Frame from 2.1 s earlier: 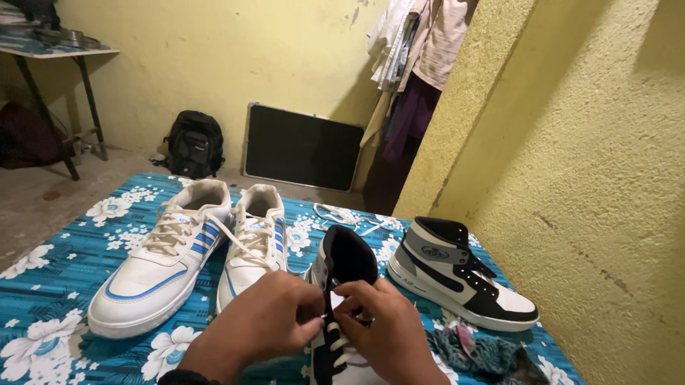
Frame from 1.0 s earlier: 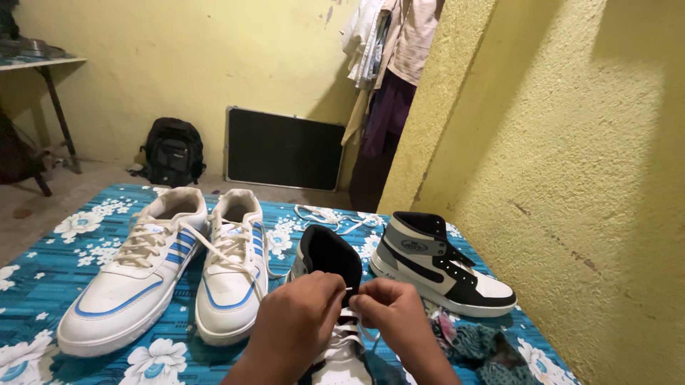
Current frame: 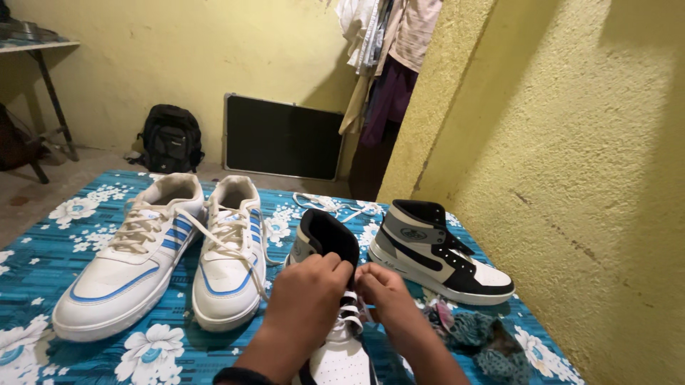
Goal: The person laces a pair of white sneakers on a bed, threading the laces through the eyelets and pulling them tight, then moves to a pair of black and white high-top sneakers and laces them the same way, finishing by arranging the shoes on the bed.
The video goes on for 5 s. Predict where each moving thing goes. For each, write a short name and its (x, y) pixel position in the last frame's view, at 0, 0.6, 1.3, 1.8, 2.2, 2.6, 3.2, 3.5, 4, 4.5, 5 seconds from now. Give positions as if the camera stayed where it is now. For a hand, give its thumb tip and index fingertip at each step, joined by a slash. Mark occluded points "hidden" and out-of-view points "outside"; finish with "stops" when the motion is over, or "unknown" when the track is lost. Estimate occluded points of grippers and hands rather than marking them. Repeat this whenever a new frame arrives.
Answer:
black and white high-top sneaker: (334, 303) (336, 296) (336, 294) (335, 304) (335, 303) (335, 302) (334, 301) (334, 301) (349, 298) (348, 304) (343, 301)
white shoelace: (349, 310) (360, 284) (342, 286) (330, 299) (328, 298) (327, 297) (327, 288) (329, 289) (345, 289) (352, 295) (344, 296)
left hand: (337, 286)/(341, 280) (328, 288)/(325, 260) (329, 256)/(319, 247) (318, 262)/(317, 260) (319, 262)/(319, 258) (316, 268)/(323, 265) (254, 228)/(260, 226) (258, 229)/(264, 227) (233, 221)/(246, 228) (345, 253)/(346, 247) (346, 259)/(343, 247)
right hand: (359, 271)/(355, 282) (454, 263)/(448, 267) (354, 245)/(361, 232) (335, 268)/(336, 241) (334, 276)/(334, 253) (333, 275)/(332, 250) (361, 254)/(360, 240) (372, 291)/(369, 271) (399, 260)/(394, 270) (381, 275)/(380, 281) (372, 276)/(372, 283)

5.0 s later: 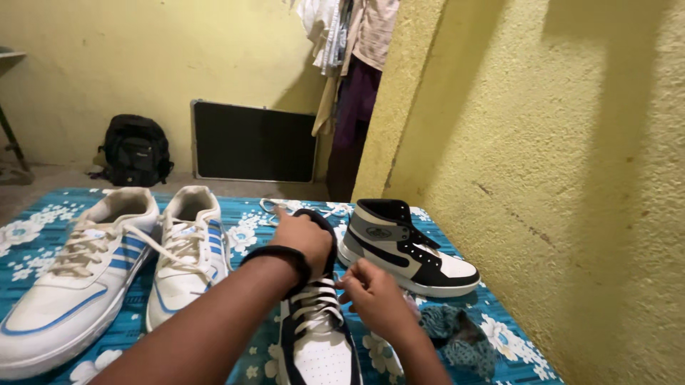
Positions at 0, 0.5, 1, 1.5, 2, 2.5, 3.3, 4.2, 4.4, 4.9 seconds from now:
black and white high-top sneaker: (318, 305) (324, 299) (308, 306) (310, 307) (309, 304) (248, 288) (250, 274) (246, 282) stops
black and white high-top sneaker: (405, 252) (405, 252) (405, 252) (405, 252) (405, 252) (405, 252) (405, 252) (406, 250) (395, 218) (327, 308)
white shoelace: (318, 299) (324, 284) (307, 299) (306, 303) (230, 270) stops
white shoelace: (280, 206) (280, 206) (280, 206) (280, 206) (280, 206) (280, 206) (285, 230) (301, 242) (297, 224) (290, 264)
left hand: (318, 262)/(315, 250) (320, 216)/(315, 220) (310, 227)/(309, 231) (274, 289)/(265, 272) (253, 288)/(250, 269) (215, 276)/(212, 251) (253, 296)/(250, 268) (247, 283)/(243, 261) (249, 282)/(245, 261) (243, 281)/(247, 260)
right hand: (345, 277)/(346, 283) (347, 269)/(349, 277) (306, 328)/(328, 269) (333, 284)/(330, 283) (324, 296)/(336, 280) (262, 258)/(283, 257) (293, 227)/(298, 226) (385, 215)/(391, 210) (400, 163)/(401, 167) (332, 219)/(334, 214)

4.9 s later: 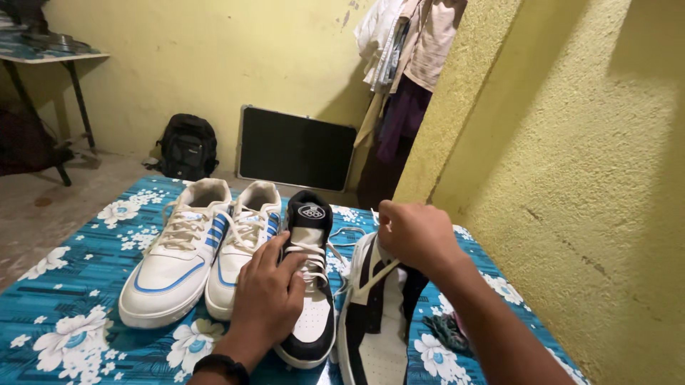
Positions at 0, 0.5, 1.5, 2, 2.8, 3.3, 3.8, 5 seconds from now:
white shoelace: (362, 262) (364, 253) (355, 288) (352, 284) (360, 284) (401, 308) (408, 312) (450, 303)
left hand: (299, 276)/(302, 257) (337, 260)/(345, 240) (366, 327)/(357, 325) (357, 322)/(349, 320) (366, 317)/(364, 314) (390, 318)/(384, 309) (392, 315)/(390, 313) (399, 340)/(396, 314)
right hand: (384, 227)/(386, 223) (366, 234)/(367, 238) (396, 326)/(388, 316) (391, 328)/(382, 319) (381, 329)/(379, 317) (400, 311)/(402, 308) (419, 322)/(412, 312) (582, 284)/(566, 292)

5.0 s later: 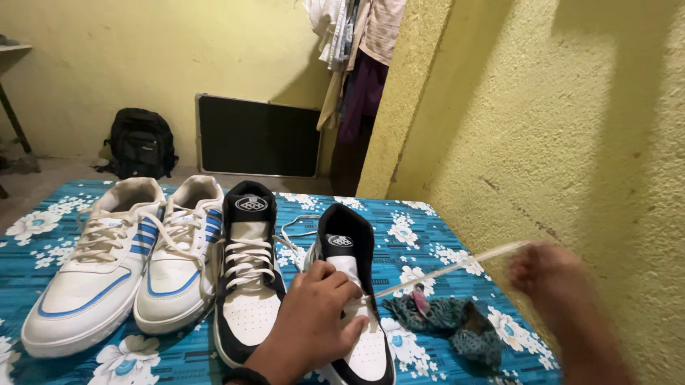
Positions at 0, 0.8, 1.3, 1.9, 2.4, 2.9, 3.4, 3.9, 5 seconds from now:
white shoelace: (417, 280) (448, 314) (419, 312) (398, 317) (332, 299) (331, 299) (348, 294) (304, 294) (308, 286)
left hand: (363, 325)/(358, 300) (317, 311)/(320, 289) (319, 263)/(321, 233) (327, 250)/(318, 259) (324, 297)/(328, 288) (327, 296)/(328, 285) (302, 274)/(292, 270) (241, 243)/(245, 239) (302, 263)/(301, 261)
right hand: (540, 248)/(526, 257) (660, 232)/(650, 238) (551, 222)/(540, 219) (441, 241)/(438, 223) (343, 292)/(349, 281) (339, 295)/(342, 288) (395, 309)/(391, 276) (286, 274)/(287, 267) (310, 256)/(304, 247)

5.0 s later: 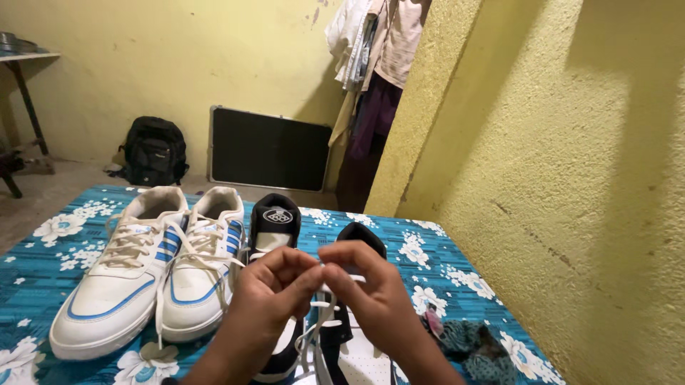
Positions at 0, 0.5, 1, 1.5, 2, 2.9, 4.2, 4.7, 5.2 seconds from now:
white shoelace: (323, 302) (326, 302) (334, 312) (363, 310) (369, 321) (375, 311) (351, 315) (349, 315) (324, 302)
left hand: (318, 278)/(316, 276) (305, 300)/(326, 277) (322, 290)/(330, 282) (359, 307)/(356, 301) (366, 318)/(361, 312) (366, 308)/(356, 288) (334, 305)/(333, 297) (336, 301)/(334, 299) (223, 227)/(218, 230)
right hand: (327, 272)/(321, 262) (342, 299)/(341, 297) (366, 289)/(370, 294) (370, 293)/(375, 311) (378, 300)/(377, 316) (427, 283)/(421, 290) (354, 294)/(369, 286) (349, 293)/(358, 289) (363, 289)/(385, 263)

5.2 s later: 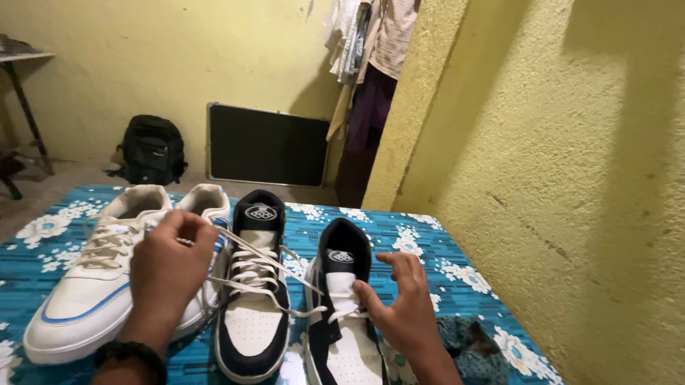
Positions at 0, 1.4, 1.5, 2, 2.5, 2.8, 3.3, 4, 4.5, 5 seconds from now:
white shoelace: (316, 299) (308, 294) (312, 290) (326, 286) (344, 305) (352, 303) (354, 302) (367, 307) (368, 309) (372, 296)
left hand: (210, 225)/(205, 228) (311, 252)/(320, 228) (313, 253)/(321, 233) (295, 247)/(304, 242) (348, 282)/(337, 256) (351, 311)/(367, 283) (346, 285)/(339, 285) (361, 292)/(357, 292) (367, 293)/(363, 291) (332, 289)/(346, 258)
right hand: (355, 286)/(377, 258) (310, 324)/(320, 312) (314, 325)/(323, 313) (356, 291)/(362, 291) (358, 294)/(359, 287) (356, 293)/(365, 289) (392, 274)/(388, 282) (385, 291)/(380, 296) (381, 295)/(377, 297) (497, 274)/(486, 266)

